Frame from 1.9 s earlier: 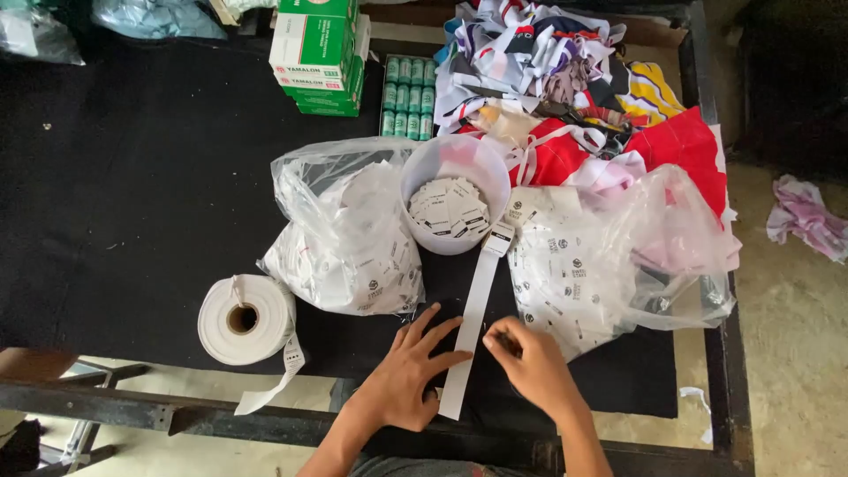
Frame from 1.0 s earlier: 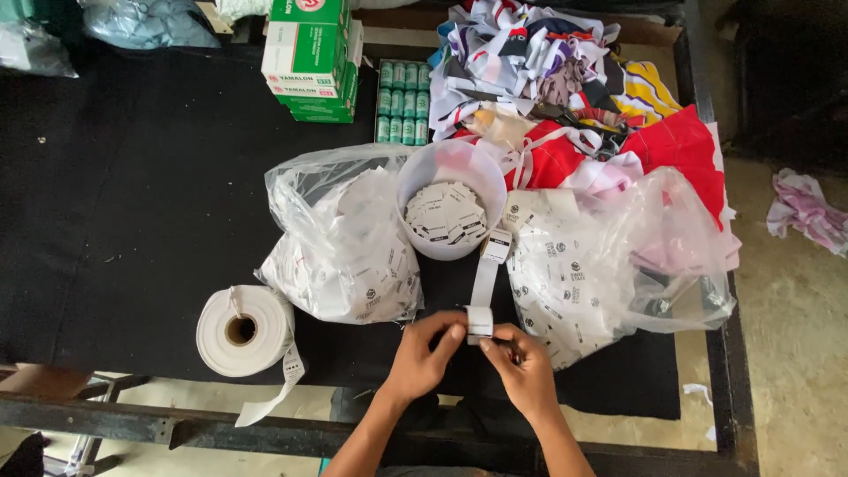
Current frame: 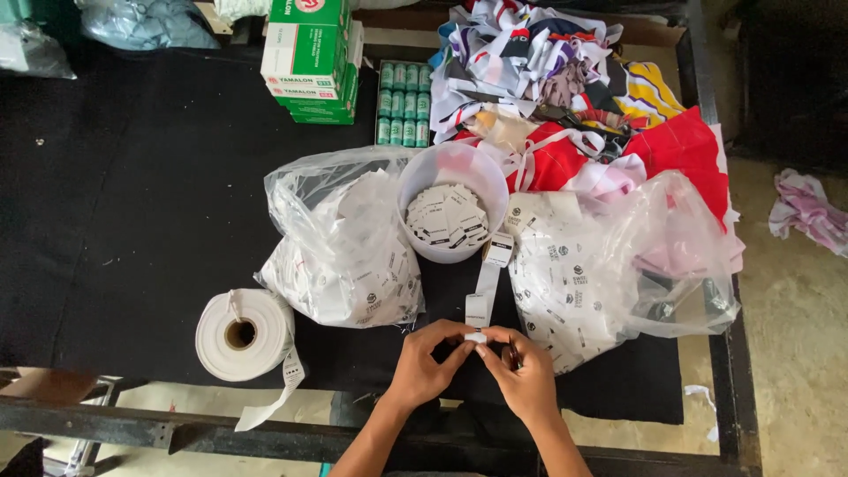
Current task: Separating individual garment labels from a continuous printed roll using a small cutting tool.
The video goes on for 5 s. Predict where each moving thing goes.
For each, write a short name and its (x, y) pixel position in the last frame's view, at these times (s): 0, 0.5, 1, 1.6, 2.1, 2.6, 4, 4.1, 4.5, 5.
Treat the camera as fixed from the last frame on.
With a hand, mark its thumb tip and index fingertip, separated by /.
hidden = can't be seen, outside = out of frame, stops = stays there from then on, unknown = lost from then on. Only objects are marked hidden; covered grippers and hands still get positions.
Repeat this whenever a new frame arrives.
right hand: (482, 348)/(481, 334) (481, 347)/(478, 341) (484, 345)/(483, 331) (499, 349)/(500, 325) (481, 345)/(479, 335) stops

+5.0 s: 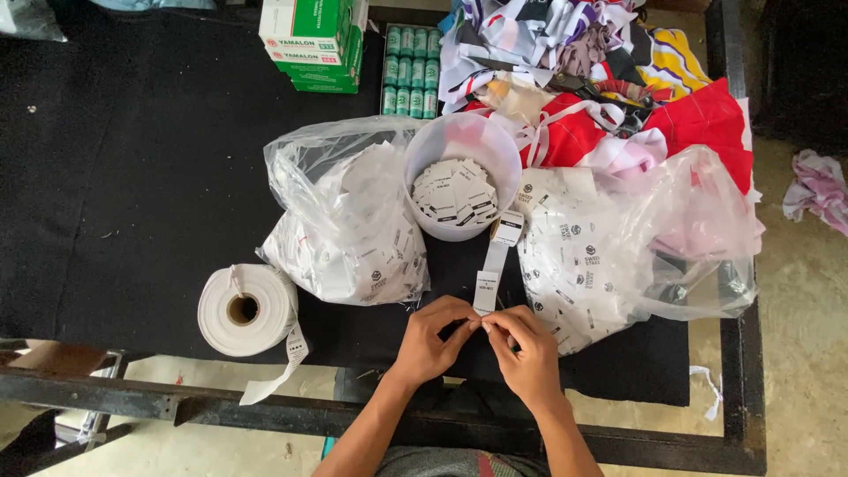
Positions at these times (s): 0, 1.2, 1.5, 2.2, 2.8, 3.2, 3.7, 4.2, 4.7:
small black thread snips: (511, 341) (512, 319) (517, 330) (509, 341) (517, 325) (519, 322) (509, 314) (504, 328) (502, 331)
right hand: (488, 327)/(482, 320) (504, 326)/(506, 307) (499, 333)/(511, 314) (489, 329)/(487, 322) (503, 329)/(506, 311) (515, 330)/(517, 311) (517, 326)/(508, 304) (502, 339)/(495, 332) (497, 335)/(487, 332)

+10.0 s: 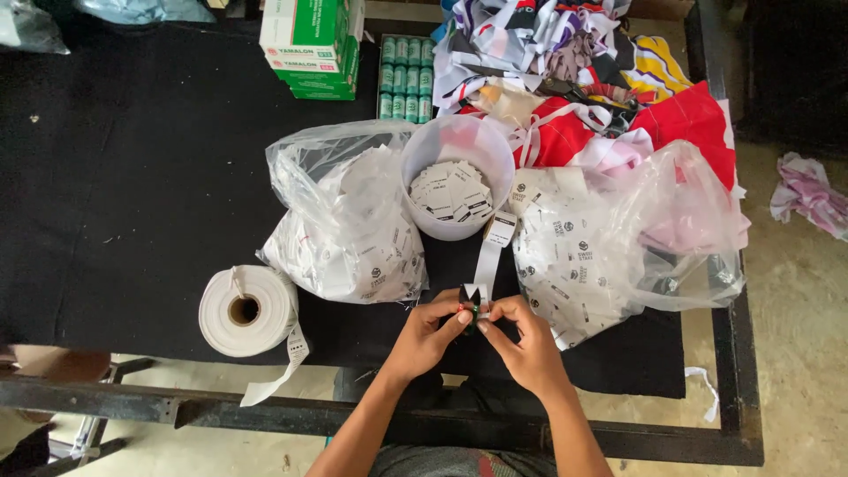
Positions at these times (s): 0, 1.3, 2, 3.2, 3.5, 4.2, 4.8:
left hand: (470, 314)/(484, 313) (465, 322)/(466, 301) (466, 322)/(468, 310) (462, 323)/(471, 313) stops
right hand: (483, 326)/(491, 323) (493, 318)/(486, 310) (489, 322)/(483, 304) (486, 322)/(479, 301) stops

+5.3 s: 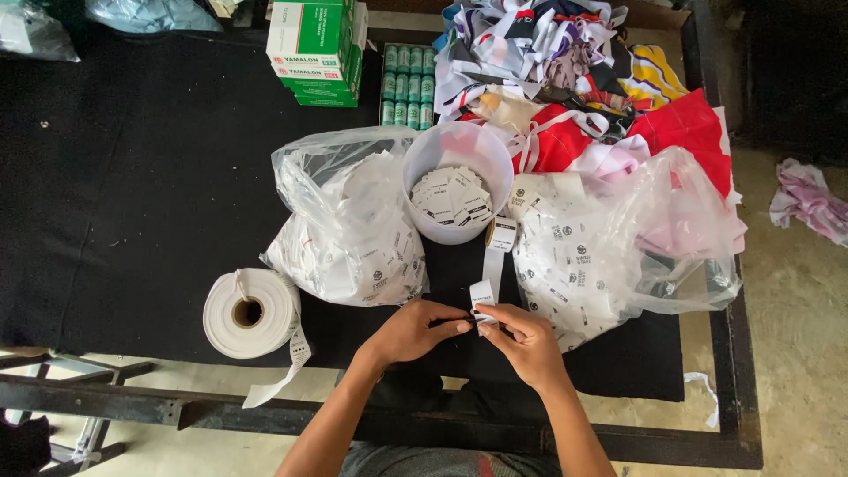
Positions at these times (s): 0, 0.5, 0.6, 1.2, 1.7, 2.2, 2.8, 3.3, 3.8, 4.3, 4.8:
white printed label strip on small roll: (492, 272) (492, 271) (492, 272) (495, 271) (495, 272) (495, 273) (495, 293) stops
small black thread snips: (460, 319) (460, 319) (460, 320) (459, 319) (460, 319) (460, 319) (455, 300) (431, 299) (454, 324) (440, 318) (443, 318)
cut white garment labels: hidden hidden hidden hidden hidden hidden (500, 300) (470, 305) (490, 302) (455, 166) hidden
left hand: (464, 323)/(476, 314) (466, 325)/(475, 316) (468, 325)/(476, 315) (465, 323)/(476, 314) (465, 327)/(474, 318) (465, 326)/(475, 318) (448, 299)/(456, 326) (467, 303)/(446, 315) (480, 337)/(450, 339) (465, 316)/(458, 332) (465, 319)/(458, 337)
right hand: (483, 327)/(476, 306) (480, 328)/(473, 307) (480, 327)/(473, 305) (481, 328)/(475, 307) (481, 329)/(474, 306) (481, 329)/(474, 305) (503, 317)/(494, 304) (481, 342)/(471, 341) (499, 297)/(496, 305) (458, 177)/(449, 169) (446, 184)/(451, 169)

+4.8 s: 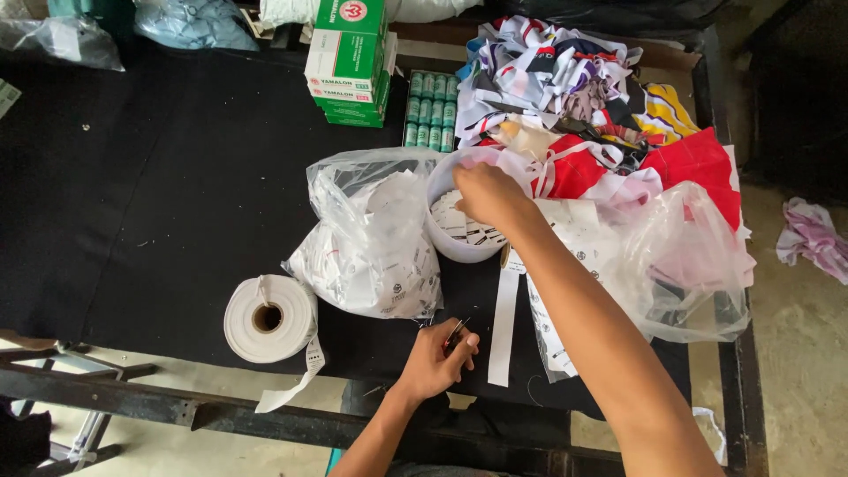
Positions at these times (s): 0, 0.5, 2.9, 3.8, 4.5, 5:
small black thread snips: (456, 334) (454, 335) (477, 316) (477, 316) hidden hidden
left hand: (477, 335)/(469, 354) (476, 341)/(469, 354) (490, 361)/(498, 356) (499, 405)/(511, 377) (496, 328)/(502, 310) (496, 353)/(497, 322)
right hand: (462, 204)/(467, 190) (457, 201)/(441, 201) unknown

